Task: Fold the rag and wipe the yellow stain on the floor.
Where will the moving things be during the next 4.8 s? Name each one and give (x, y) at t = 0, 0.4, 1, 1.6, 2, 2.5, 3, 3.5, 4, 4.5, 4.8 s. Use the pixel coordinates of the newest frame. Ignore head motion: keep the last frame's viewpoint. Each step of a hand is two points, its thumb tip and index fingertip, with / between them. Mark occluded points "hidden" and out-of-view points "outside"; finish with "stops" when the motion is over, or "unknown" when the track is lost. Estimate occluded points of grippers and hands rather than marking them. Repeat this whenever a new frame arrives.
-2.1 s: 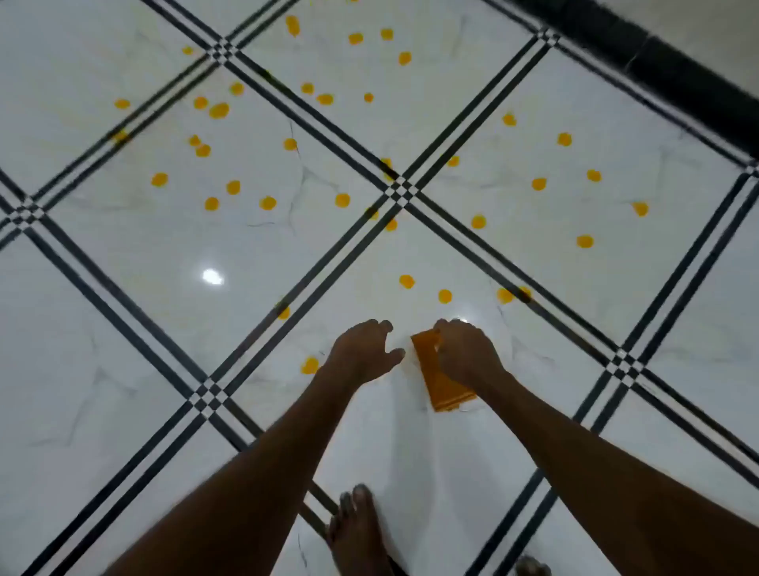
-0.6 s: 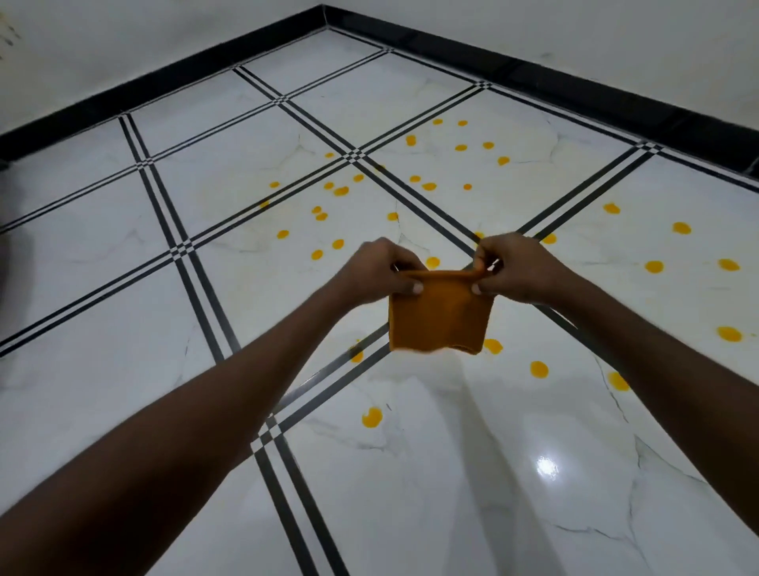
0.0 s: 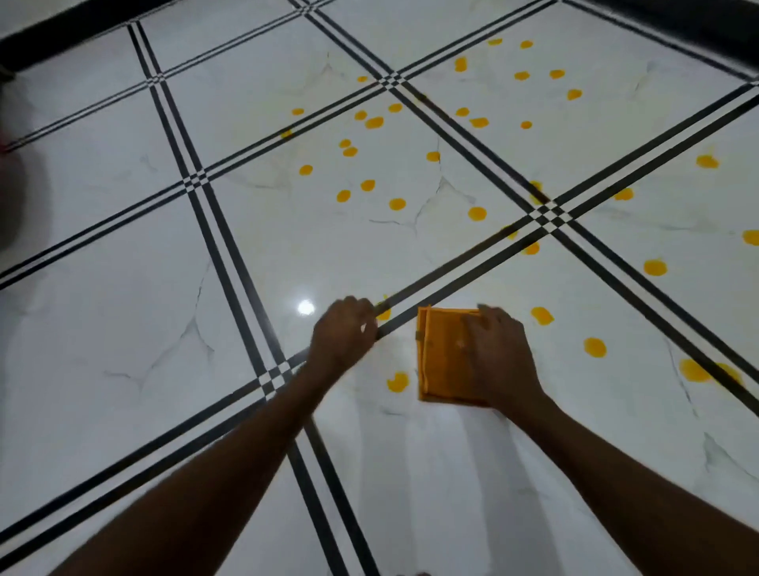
orange cloth rag: (459, 355) (396, 377) (430, 291) (366, 341) (418, 350) (514, 327) (589, 317) (574, 394) (678, 375) outside (708, 336)
left hand: (373, 318)/(370, 310) (339, 329)/(327, 295) (317, 326)/(307, 290) (321, 308)/(317, 285) (365, 297)/(364, 266) (439, 315)/(427, 279) (484, 326)/(468, 291) (508, 323)/(491, 284) (547, 347)/(529, 301) (557, 343)/(541, 303) (552, 345)/(547, 297)
right hand: (465, 347)/(477, 335) (373, 386)/(380, 334) (412, 292)/(431, 256) (341, 352)/(346, 305) (392, 355)/(406, 309) (495, 324)/(507, 288) (564, 315)/(572, 275) (524, 397)/(529, 343) (638, 368)/(649, 322) (733, 347)/outside (668, 325)/(691, 297)

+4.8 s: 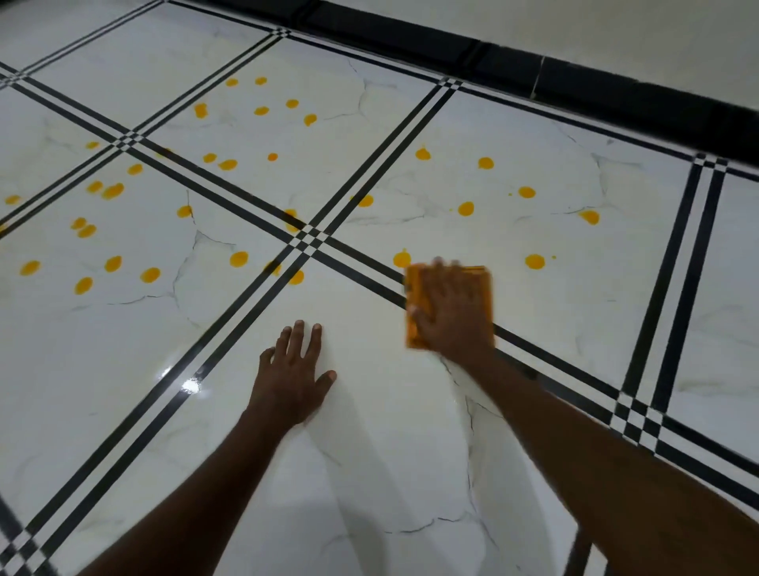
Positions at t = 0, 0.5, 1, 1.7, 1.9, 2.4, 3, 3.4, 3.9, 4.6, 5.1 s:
orange cloth rag: (449, 306) (509, 336) (526, 334) (444, 274) (481, 241) (491, 278) (496, 237) (591, 252) (563, 249) (539, 238) (499, 223)
left hand: (332, 367)/(315, 321) (389, 355)/(366, 310) (359, 351)/(346, 297) (368, 305)/(359, 265) (366, 305)/(357, 273) (377, 299)/(377, 258) (429, 295)/(420, 231) (443, 286)/(434, 215) (443, 285)/(434, 215) (428, 281)/(425, 221) (427, 281)/(425, 221)
right hand: (418, 309)/(432, 275) (478, 327)/(506, 293) (484, 324)/(519, 297) (419, 278)/(423, 243) (452, 234)/(468, 209) (459, 269)/(477, 239) (472, 235)/(484, 211) (564, 226)/(603, 225) (537, 233)/(570, 220) (582, 218)/(578, 231) (475, 209)/(485, 202)

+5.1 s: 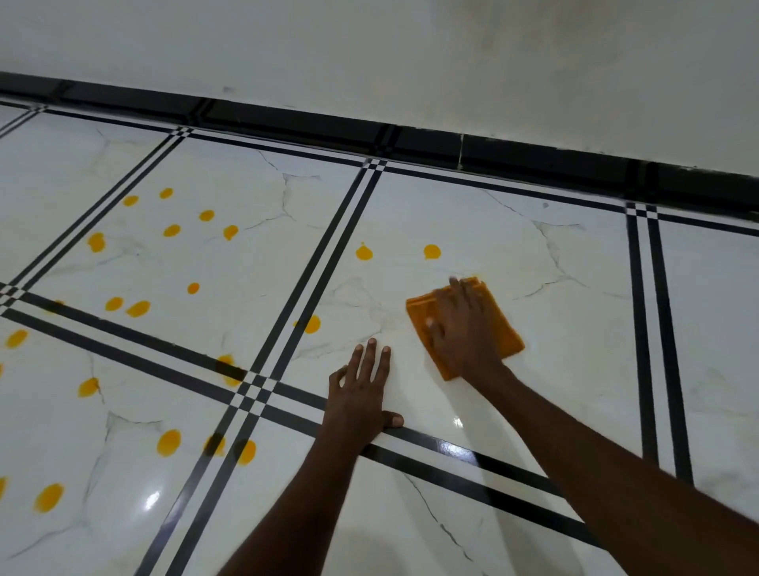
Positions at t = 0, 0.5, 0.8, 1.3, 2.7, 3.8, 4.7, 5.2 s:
orange cloth rag: (465, 328) (562, 302) (483, 351) (549, 387) (424, 298) (351, 284) (305, 353) (249, 403)
left hand: (403, 414)/(385, 343) (412, 390)/(390, 334) (409, 394)/(390, 333) (446, 381)/(422, 319) (395, 361)/(366, 305) (305, 362)/(261, 298) (211, 391)/(178, 364) (164, 420)/(143, 396)
right hand: (436, 319)/(444, 303) (519, 291)/(544, 275) (442, 360)/(448, 320) (506, 381)/(515, 341) (386, 306)/(395, 275) (318, 297)/(320, 268) (265, 382)/(263, 345) (212, 444)/(199, 402)

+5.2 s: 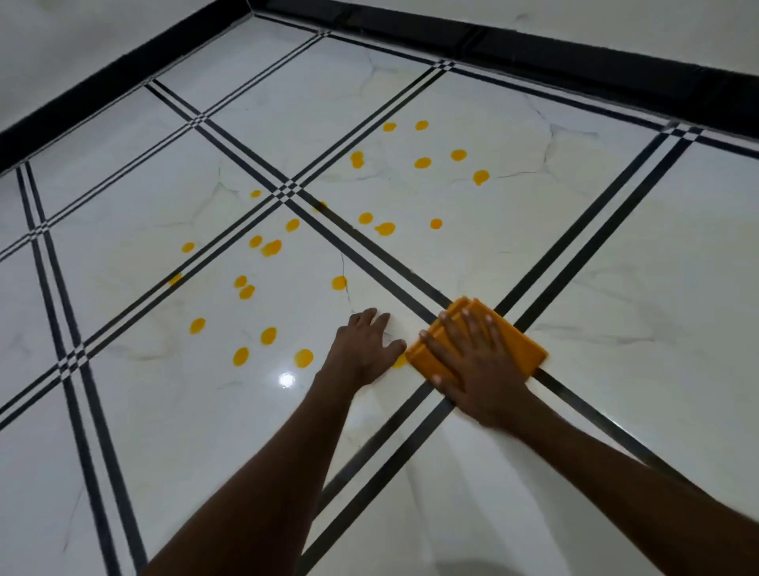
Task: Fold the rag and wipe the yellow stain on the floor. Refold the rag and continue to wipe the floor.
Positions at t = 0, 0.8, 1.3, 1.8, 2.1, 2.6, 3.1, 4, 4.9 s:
orange cloth rag: (477, 354) (430, 357) (446, 339) (514, 329) (448, 337) (350, 354) (348, 341) (326, 279) (303, 182)
left hand: (404, 337)/(384, 307) (406, 428)/(365, 365) (404, 430)/(357, 365) (403, 426)/(354, 370) (397, 428)/(355, 367) (313, 421)/(248, 374) (309, 427)/(240, 379) (293, 292)/(301, 302) (199, 233)/(218, 226)
right hand: (435, 377)/(429, 333) (390, 384)/(380, 342) (405, 351)/(407, 310) (470, 328)/(482, 292) (411, 351)/(413, 309) (322, 384)/(311, 345) (317, 354)/(319, 323) (327, 217)/(314, 241) (342, 20)/(350, 9)

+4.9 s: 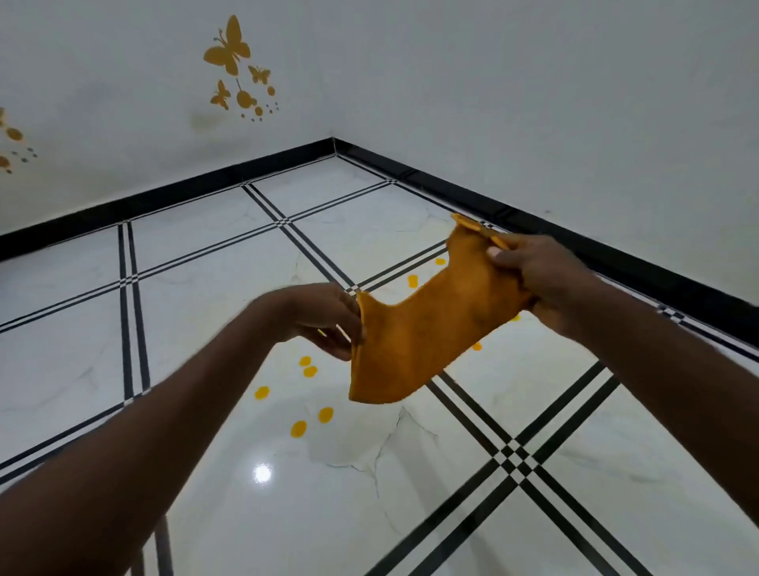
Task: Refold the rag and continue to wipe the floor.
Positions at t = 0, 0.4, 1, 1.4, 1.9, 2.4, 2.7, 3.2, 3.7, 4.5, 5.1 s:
orange cloth rag: (441, 318) (494, 280) (432, 281) (469, 225) (438, 354) (352, 428) (344, 426) (323, 421) (280, 411) (337, 364) (300, 363)
left hand: (366, 335)/(369, 330) (464, 266)/(469, 263) (410, 240)/(378, 206) (421, 178)/(412, 198) (356, 309)/(351, 315) (238, 427)/(232, 433) (230, 428)/(217, 409) (233, 405)/(215, 391) (222, 395)/(216, 376) (231, 384)/(217, 368) (228, 373)/(208, 353)
right hand: (491, 251)/(486, 238) (509, 179)/(485, 196) (473, 249)/(470, 229) (519, 161)/(524, 182) (441, 317)/(441, 317) (305, 469)/(334, 435) (310, 431)/(331, 400) (294, 431)/(314, 392) (253, 427)/(261, 390) (314, 363)/(333, 337) (278, 374)/(283, 345)

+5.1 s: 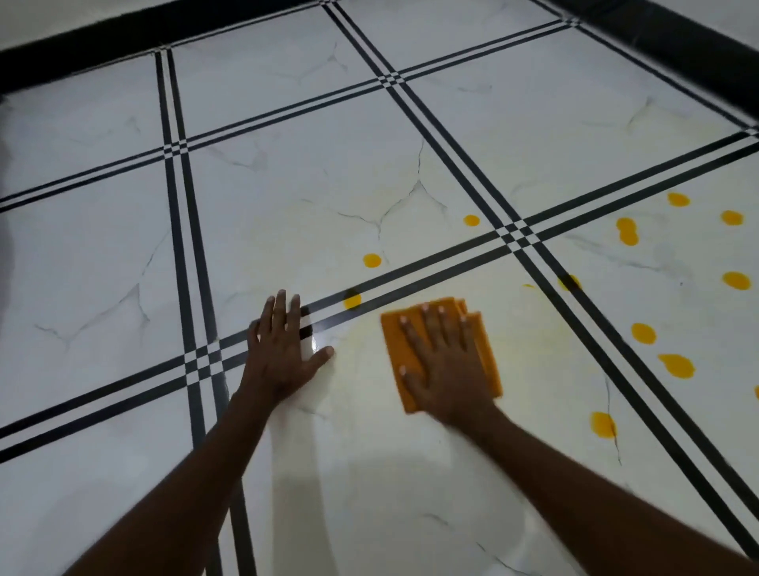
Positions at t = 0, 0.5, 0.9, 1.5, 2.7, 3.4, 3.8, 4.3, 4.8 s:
orange cloth rag: (441, 354) (440, 306) (417, 267) (389, 333) (426, 304) (538, 234) (513, 256) (585, 307) (645, 332)
left hand: (330, 348)/(296, 303) (310, 340)/(292, 300) (313, 338)/(292, 297) (317, 337)/(293, 297) (381, 317)/(359, 273) (410, 323)/(370, 271) (409, 323)/(369, 271) (452, 331)/(431, 281) (434, 345)/(437, 301)
right hand: (405, 365)/(413, 316) (408, 306)/(425, 270) (384, 267)/(400, 233) (350, 338)/(369, 294) (391, 314)/(391, 273) (506, 228)/(525, 202) (482, 260)/(493, 225) (551, 304)/(562, 270) (604, 326)/(619, 291)

